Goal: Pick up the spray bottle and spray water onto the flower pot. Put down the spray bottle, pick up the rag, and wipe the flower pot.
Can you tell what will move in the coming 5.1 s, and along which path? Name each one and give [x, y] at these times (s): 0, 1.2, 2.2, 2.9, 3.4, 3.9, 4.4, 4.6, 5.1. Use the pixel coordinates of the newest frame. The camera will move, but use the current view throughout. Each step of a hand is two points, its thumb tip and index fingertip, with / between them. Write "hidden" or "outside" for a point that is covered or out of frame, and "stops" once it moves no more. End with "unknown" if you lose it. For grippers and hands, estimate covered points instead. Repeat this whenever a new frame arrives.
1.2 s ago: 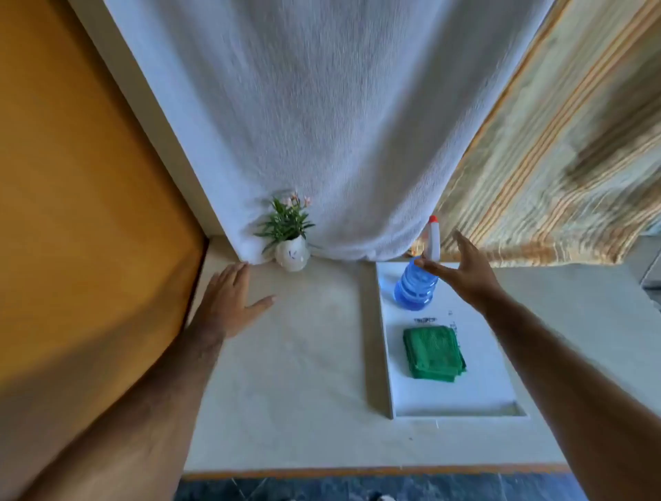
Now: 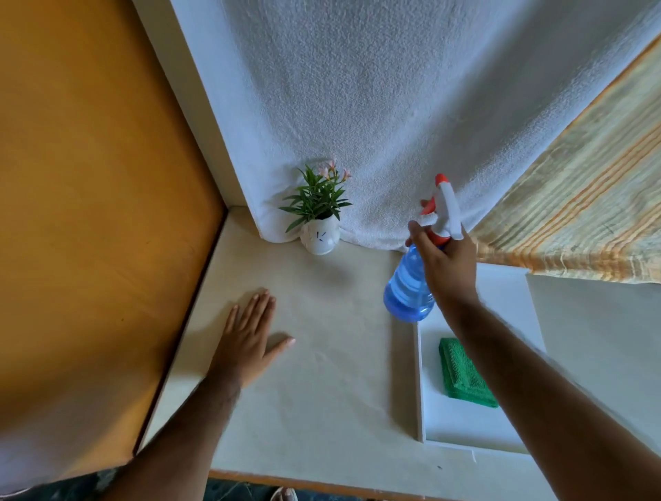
blue spray bottle with white and red trigger: [419, 262] [351, 307] [395, 279] [464, 271] [470, 265] stops
folded green rag: [465, 374] [465, 374] [465, 374] [465, 374] [465, 374] [472, 366] [468, 357] [447, 325] [319, 244]
right hand: [415, 225]/[416, 229] [329, 265]/[331, 277] [393, 245]/[395, 237] [461, 230]/[480, 227] [456, 262]/[514, 236] [446, 403]/[470, 356] [490, 395]/[472, 354] [460, 359]/[452, 317] [338, 264]/[326, 239]

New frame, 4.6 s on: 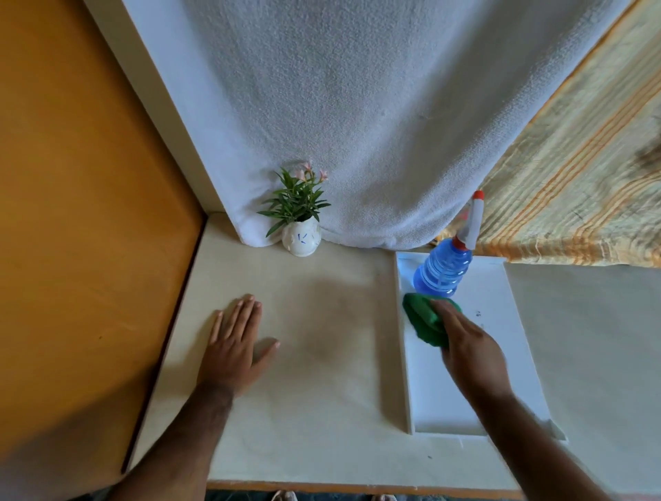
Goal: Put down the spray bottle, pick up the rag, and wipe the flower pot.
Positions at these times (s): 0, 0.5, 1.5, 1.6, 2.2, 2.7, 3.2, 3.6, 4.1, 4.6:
folded green rag: [430, 318] [298, 245] [295, 253] [282, 243] [287, 245] [283, 242] [292, 239] [303, 243] stops
right hand: [444, 350]/[434, 310] [321, 265]/[306, 241] [313, 262]/[300, 251] [302, 252]/[288, 242] [304, 252]/[292, 245] [302, 248]/[288, 242] [310, 246]/[298, 239] [332, 259]/[311, 238] [331, 259]/[313, 233] [331, 256]/[312, 232]

